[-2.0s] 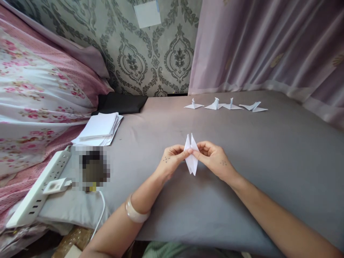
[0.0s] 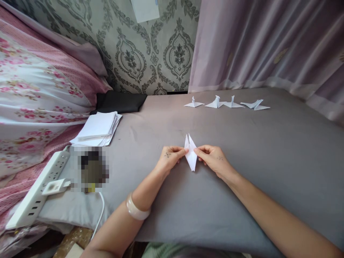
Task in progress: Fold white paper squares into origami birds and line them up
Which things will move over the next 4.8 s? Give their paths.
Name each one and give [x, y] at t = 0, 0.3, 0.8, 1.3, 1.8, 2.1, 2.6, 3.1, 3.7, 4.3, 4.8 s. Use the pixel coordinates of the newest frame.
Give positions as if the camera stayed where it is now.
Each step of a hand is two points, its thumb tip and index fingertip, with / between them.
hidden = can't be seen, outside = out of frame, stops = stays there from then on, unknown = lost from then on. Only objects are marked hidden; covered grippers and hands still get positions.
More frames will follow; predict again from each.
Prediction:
left hand: [191, 149]/[189, 153] [187, 149]/[187, 154] [187, 158]/[190, 154] [188, 157]/[189, 154] [187, 153]/[188, 154] [186, 151]/[187, 154] [186, 152]/[185, 153] [186, 158]/[190, 157] [186, 158]/[187, 160] [188, 152]/[187, 147] [190, 153]/[188, 149]
right hand: [194, 149]/[194, 153] [194, 150]/[195, 153] [199, 156]/[192, 155] [198, 153]/[193, 154] [197, 152]/[194, 155] [196, 150]/[195, 154] [194, 150]/[198, 154] [198, 155]/[190, 154] [203, 159]/[193, 155] [207, 151]/[198, 148] [199, 153]/[195, 144]

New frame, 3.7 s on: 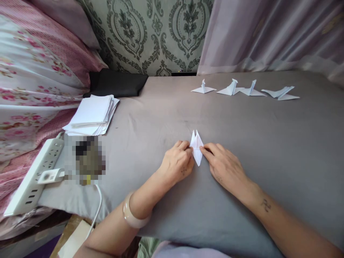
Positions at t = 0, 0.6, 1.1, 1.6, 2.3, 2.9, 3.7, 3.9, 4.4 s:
left hand: [191, 155]/[192, 156] [193, 148]/[193, 141] [196, 150]/[194, 145] [195, 150]/[193, 142] [192, 152]/[196, 150] [195, 149]/[195, 150] [194, 147]/[193, 149] [194, 147]/[194, 147] [194, 156]/[196, 156]
right hand: [211, 157]/[199, 151] [216, 148]/[205, 143] [208, 152]/[203, 141] [196, 154]/[195, 149] [205, 146]/[205, 146] [207, 152]/[203, 152] [206, 148]/[207, 154] [206, 149]/[207, 151] [213, 160]/[201, 152]

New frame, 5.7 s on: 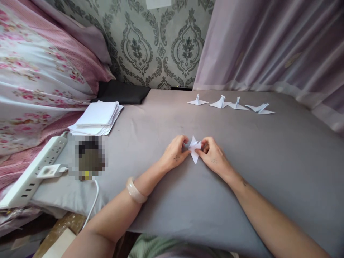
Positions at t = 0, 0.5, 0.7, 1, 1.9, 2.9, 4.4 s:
left hand: [188, 152]/[188, 144] [192, 151]/[194, 147] [193, 153]/[193, 145] [195, 157]/[193, 143] [196, 150]/[193, 150] [201, 146]/[199, 148] [203, 146]/[202, 145]
right hand: [198, 150]/[200, 145] [196, 150]/[197, 152] [194, 153]/[197, 152] [195, 157]/[196, 150] [199, 149]/[197, 151] [207, 147]/[204, 145] [201, 142]/[203, 145]

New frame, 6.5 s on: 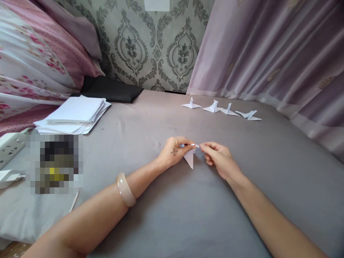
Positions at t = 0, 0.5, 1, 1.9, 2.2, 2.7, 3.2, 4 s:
white origami paper bird: [190, 154] [190, 154] [190, 154] [184, 142] [184, 142] [192, 146] [189, 147] [189, 150]
left hand: [196, 146]/[197, 149] [196, 146]/[197, 149] [196, 148]/[195, 149] [169, 137]/[173, 135] [174, 143]/[178, 144] [182, 148]/[186, 149] [185, 150]/[189, 139] [191, 145]/[192, 145]
right hand: [200, 146]/[201, 149] [198, 148]/[199, 149] [198, 147]/[198, 150] [196, 152]/[190, 147] [193, 152]/[188, 147] [193, 151]/[193, 152] [191, 148]/[191, 153] [195, 145]/[194, 146]

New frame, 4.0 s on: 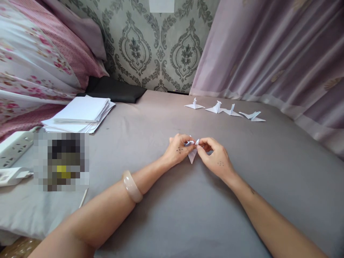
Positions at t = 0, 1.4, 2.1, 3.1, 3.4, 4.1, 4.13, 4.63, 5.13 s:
white origami paper bird: [193, 150] [195, 149] [196, 149] [196, 154] [188, 143] [185, 141] [185, 141] [182, 137] [180, 136]
left hand: [195, 145]/[196, 145] [198, 146]/[199, 146] [199, 146]/[200, 147] [199, 146]/[199, 147] [188, 136]/[188, 138] [173, 140]/[180, 141] [174, 141]/[181, 143] [173, 142]/[182, 142] [167, 138]/[176, 138]
right hand: [200, 146]/[198, 146] [198, 145]/[201, 148] [201, 148]/[202, 150] [201, 146]/[197, 149] [203, 145]/[198, 141] [192, 152]/[186, 153] [191, 151]/[186, 152] [189, 142]/[181, 140] [180, 141]/[181, 141]

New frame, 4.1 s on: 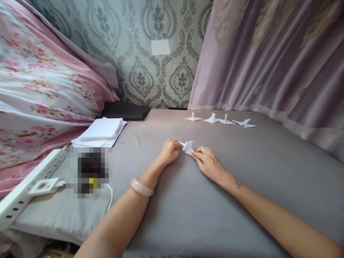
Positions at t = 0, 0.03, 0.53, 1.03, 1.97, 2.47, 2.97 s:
white origami paper bird: [188, 148] [188, 148] [185, 145] [183, 144] hidden hidden [175, 115]
left hand: [178, 148]/[184, 149] [179, 149]/[185, 150] [178, 150]/[186, 150] [173, 147]/[180, 146] [167, 140]/[173, 139] stops
right hand: [195, 156]/[190, 158] [194, 156]/[190, 158] [192, 149]/[185, 148] [184, 148]/[185, 148] unknown

